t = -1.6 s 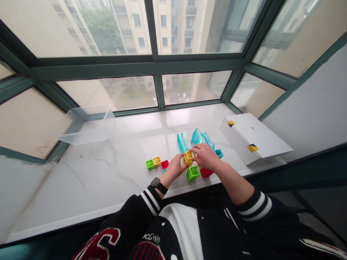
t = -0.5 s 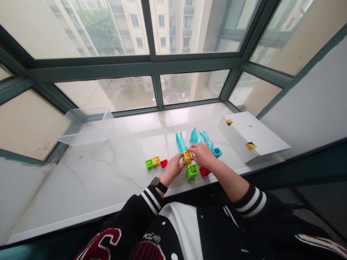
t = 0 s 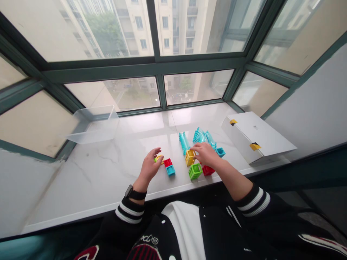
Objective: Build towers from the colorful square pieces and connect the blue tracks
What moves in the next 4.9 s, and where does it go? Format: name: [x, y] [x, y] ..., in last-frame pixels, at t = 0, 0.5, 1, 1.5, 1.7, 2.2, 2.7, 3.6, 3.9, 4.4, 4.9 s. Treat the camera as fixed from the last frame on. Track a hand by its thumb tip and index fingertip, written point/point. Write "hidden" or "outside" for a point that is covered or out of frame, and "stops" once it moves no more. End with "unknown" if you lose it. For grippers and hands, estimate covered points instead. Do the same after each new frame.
blue square block: [171, 171] [171, 171] [171, 171] [171, 171] [171, 171] [168, 173] [165, 177] [167, 182] [165, 178] [165, 168] [166, 167]
green square block: [156, 159] [156, 159] [156, 159] [154, 162] [155, 161] [154, 171] [156, 178] stops
yellow square block: [160, 159] [160, 159] [160, 159] [159, 159] [160, 160] [157, 166] [156, 171] stops
left hand: [163, 156]/[161, 149] [153, 163]/[151, 157] [152, 165]/[150, 159] [157, 164]/[157, 156] [156, 163]/[157, 157] [156, 172]/[154, 165] [159, 182]/[155, 168] [159, 184]/[165, 171] [159, 186]/[164, 169] [164, 175]/[161, 163] [166, 178]/[158, 161]
right hand: [194, 157]/[190, 151] [194, 156]/[190, 151] [194, 157]/[189, 151] [193, 156]/[189, 146] [182, 167]/[175, 161] [168, 186]/[164, 172] [169, 189]/[164, 179] [172, 187]/[169, 185] [170, 182]/[170, 181] [169, 176]/[170, 174] [169, 174]/[170, 158]

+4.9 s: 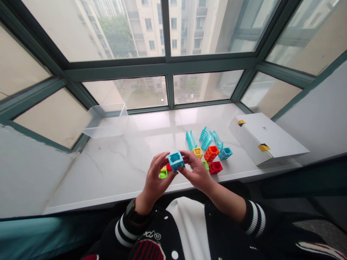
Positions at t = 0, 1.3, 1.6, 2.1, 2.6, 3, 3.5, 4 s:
blue square block: [176, 160] hidden [235, 148] [229, 148] stops
left hand: [175, 171]/[168, 154] [181, 164]/[178, 153] [180, 164]/[176, 153] [179, 165]/[176, 155] [180, 165]/[179, 158] [176, 164]/[174, 157] [155, 164]/[152, 158] [165, 173]/[162, 164]

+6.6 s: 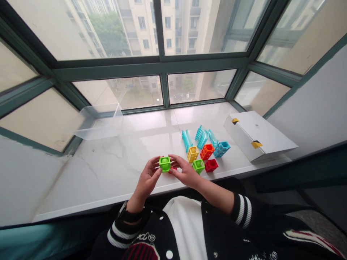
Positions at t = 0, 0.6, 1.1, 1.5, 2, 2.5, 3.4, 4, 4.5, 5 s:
green square block: [165, 164] [177, 158] [206, 154] [209, 156] [202, 160] stops
left hand: [161, 168]/[160, 157] [173, 166]/[172, 154] [192, 169]/[190, 156] [197, 172]/[195, 160] [196, 171]/[197, 162] [196, 172]/[197, 162] [196, 171]/[197, 162] [196, 171]/[196, 162] [170, 169]/[171, 160] [167, 170]/[171, 164]
right hand: [170, 170]/[168, 156] [181, 165]/[179, 151] [207, 160]/[208, 149] [210, 162]/[210, 152] [204, 166]/[202, 155] [204, 166]/[202, 155] [204, 167]/[202, 156] [203, 167]/[202, 156] [204, 167]/[202, 156] [209, 165]/[210, 148]

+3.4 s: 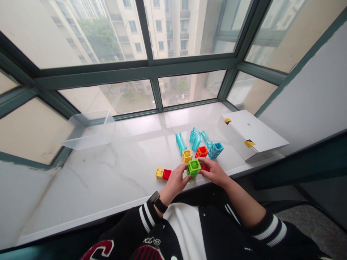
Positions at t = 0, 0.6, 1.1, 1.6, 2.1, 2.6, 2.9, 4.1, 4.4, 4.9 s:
red square block: [167, 174] [167, 174] [167, 174] [166, 173] [170, 166] [191, 151] [204, 148] [181, 172] [179, 168] [209, 159]
left hand: [191, 176]/[192, 165] [191, 176]/[191, 166] [165, 175]/[165, 165] [162, 177]/[165, 169] [168, 172]/[166, 160] [158, 168]/[157, 159] [165, 171]/[165, 162] [181, 174]/[182, 164] [182, 172]/[177, 164] [177, 170]/[175, 157]
right hand: [198, 171]/[196, 160] [198, 171]/[196, 160] [198, 171]/[196, 160] [203, 169]/[203, 151] [177, 173]/[170, 156] [192, 158]/[192, 143] [206, 152]/[204, 140] [186, 171]/[180, 162] [177, 183]/[178, 156] [204, 165]/[207, 150]

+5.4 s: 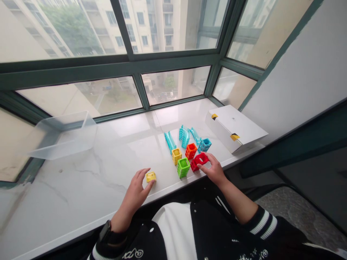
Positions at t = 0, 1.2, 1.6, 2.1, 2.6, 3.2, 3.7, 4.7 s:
yellow square block: [151, 177] [151, 178] [151, 177] [150, 176] [156, 169] [168, 172] [184, 142] [176, 150]
left hand: [152, 179]/[151, 169] [152, 181]/[152, 173] [152, 182]/[151, 173] [150, 179]/[149, 170] [157, 174]/[153, 163] [164, 173]/[166, 164] [174, 160]/[170, 146] [176, 159]/[173, 148]
right hand: [198, 164]/[201, 153] [194, 167]/[197, 158] [194, 167]/[197, 158] [200, 167]/[206, 151] [197, 154]/[195, 142] [178, 174]/[167, 154] [188, 147]/[184, 136] [182, 153]/[174, 145]

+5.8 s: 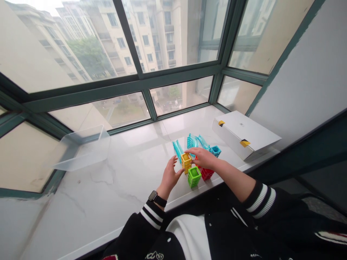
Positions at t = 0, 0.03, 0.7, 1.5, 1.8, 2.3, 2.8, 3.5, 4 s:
green square block: [195, 173] [195, 173] [195, 173] [195, 173] [195, 173] [195, 173] [195, 173] [193, 173] [183, 184]
green block tower: [193, 180] [193, 180] [193, 180] [193, 180] [193, 180] [193, 180] [193, 180] [192, 182] [169, 189]
left hand: [183, 168]/[177, 156] [181, 168]/[175, 156] [160, 190]/[158, 183] [160, 190]/[160, 183] [161, 190]/[160, 183] [161, 190]/[157, 180] [161, 190]/[158, 182] [161, 190]/[159, 183] [160, 196]/[156, 182]
right hand: [192, 161]/[184, 153] [192, 162]/[184, 153] [178, 181]/[169, 180] [171, 196]/[166, 187] [172, 196]/[165, 187] [172, 196]/[166, 187] [174, 191]/[167, 189] [198, 175]/[190, 170] [184, 188]/[176, 178]

